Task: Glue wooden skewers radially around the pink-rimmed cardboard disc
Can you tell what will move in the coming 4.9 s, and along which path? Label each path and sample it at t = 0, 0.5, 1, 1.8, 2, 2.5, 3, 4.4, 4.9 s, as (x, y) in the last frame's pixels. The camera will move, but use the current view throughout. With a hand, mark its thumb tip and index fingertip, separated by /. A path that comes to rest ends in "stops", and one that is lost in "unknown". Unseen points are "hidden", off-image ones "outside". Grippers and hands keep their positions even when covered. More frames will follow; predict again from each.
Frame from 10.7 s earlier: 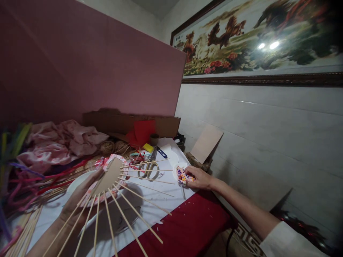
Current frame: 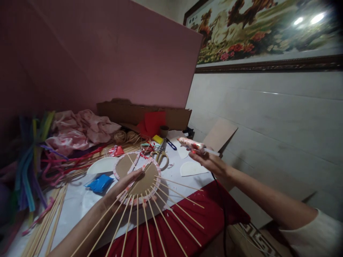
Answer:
pink-rimmed cardboard half-disc with radial skewers: hidden (143, 181) (136, 177) (97, 156) (105, 157) (131, 166) (132, 168) hidden hidden
floral-patterned hot glue gun: (194, 147) (197, 176) stops
single wooden skewer: hidden hidden hidden hidden (161, 142) (183, 134) (177, 132) (169, 160) (169, 160)
right hand: (192, 154)/(190, 153) (203, 180)/(198, 172) (166, 157)/(165, 159) unknown

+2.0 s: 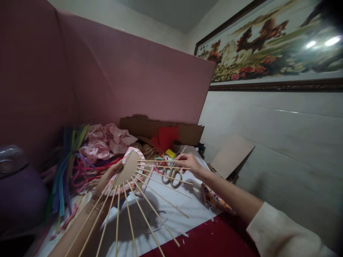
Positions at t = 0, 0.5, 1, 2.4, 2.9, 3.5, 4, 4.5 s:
pink-rimmed cardboard half-disc with radial skewers: (129, 168) (151, 180) (152, 182) hidden hidden (156, 188) (144, 177) (152, 184)
single wooden skewer: (177, 158) (204, 153) (198, 150) (188, 177) (187, 177) (188, 176) (178, 158) (183, 164)
left hand: (125, 163)/(135, 157) (149, 174)/(158, 169) (152, 176)/(161, 172) unknown
right hand: (175, 161)/(176, 162) (212, 173)/(198, 146) (209, 169)/(196, 152) (192, 180)/(183, 179) (193, 179)/(183, 178) (188, 178)/(181, 173) (196, 172)/(193, 167) unknown

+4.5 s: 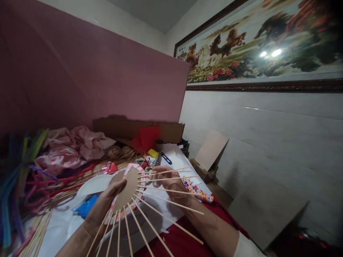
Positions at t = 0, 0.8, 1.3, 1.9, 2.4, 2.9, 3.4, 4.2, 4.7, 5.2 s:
pink-rimmed cardboard half-disc with radial skewers: (128, 188) (133, 194) (133, 195) (133, 196) (133, 196) (131, 201) (128, 210) (127, 213) (124, 208) (124, 206)
single wooden skewer: (160, 164) (167, 172) (168, 173) (167, 176) (167, 176) (165, 177) (162, 180) (161, 181) (152, 177) (151, 173)
left hand: (130, 182)/(138, 177) (135, 187)/(142, 184) unknown

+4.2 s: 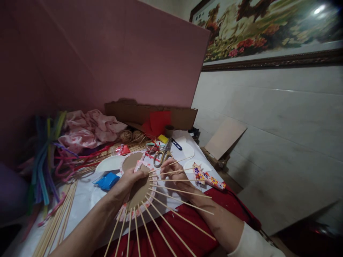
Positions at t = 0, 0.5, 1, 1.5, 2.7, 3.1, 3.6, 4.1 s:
pink-rimmed cardboard half-disc with radial skewers: (138, 190) (135, 186) (135, 184) (134, 183) (134, 182) (132, 181) (133, 184) (141, 191)
single wooden skewer: (171, 164) (161, 160) (160, 156) (159, 158) (159, 155) (159, 150) (159, 158) (170, 164)
left hand: (149, 173)/(152, 172) (146, 168)/(147, 169) (142, 166)/(142, 166) (143, 167)/(142, 166) (142, 165)/(143, 165) (138, 165)/(140, 168) (143, 167)/(144, 168) (149, 174)/(152, 173)
right hand: (195, 197)/(182, 186) (176, 196)/(170, 181) (159, 179)/(156, 173) (157, 180)/(155, 176) (157, 177)/(156, 177) (156, 179)/(156, 179) (164, 169)/(160, 169) (193, 196)/(183, 177)

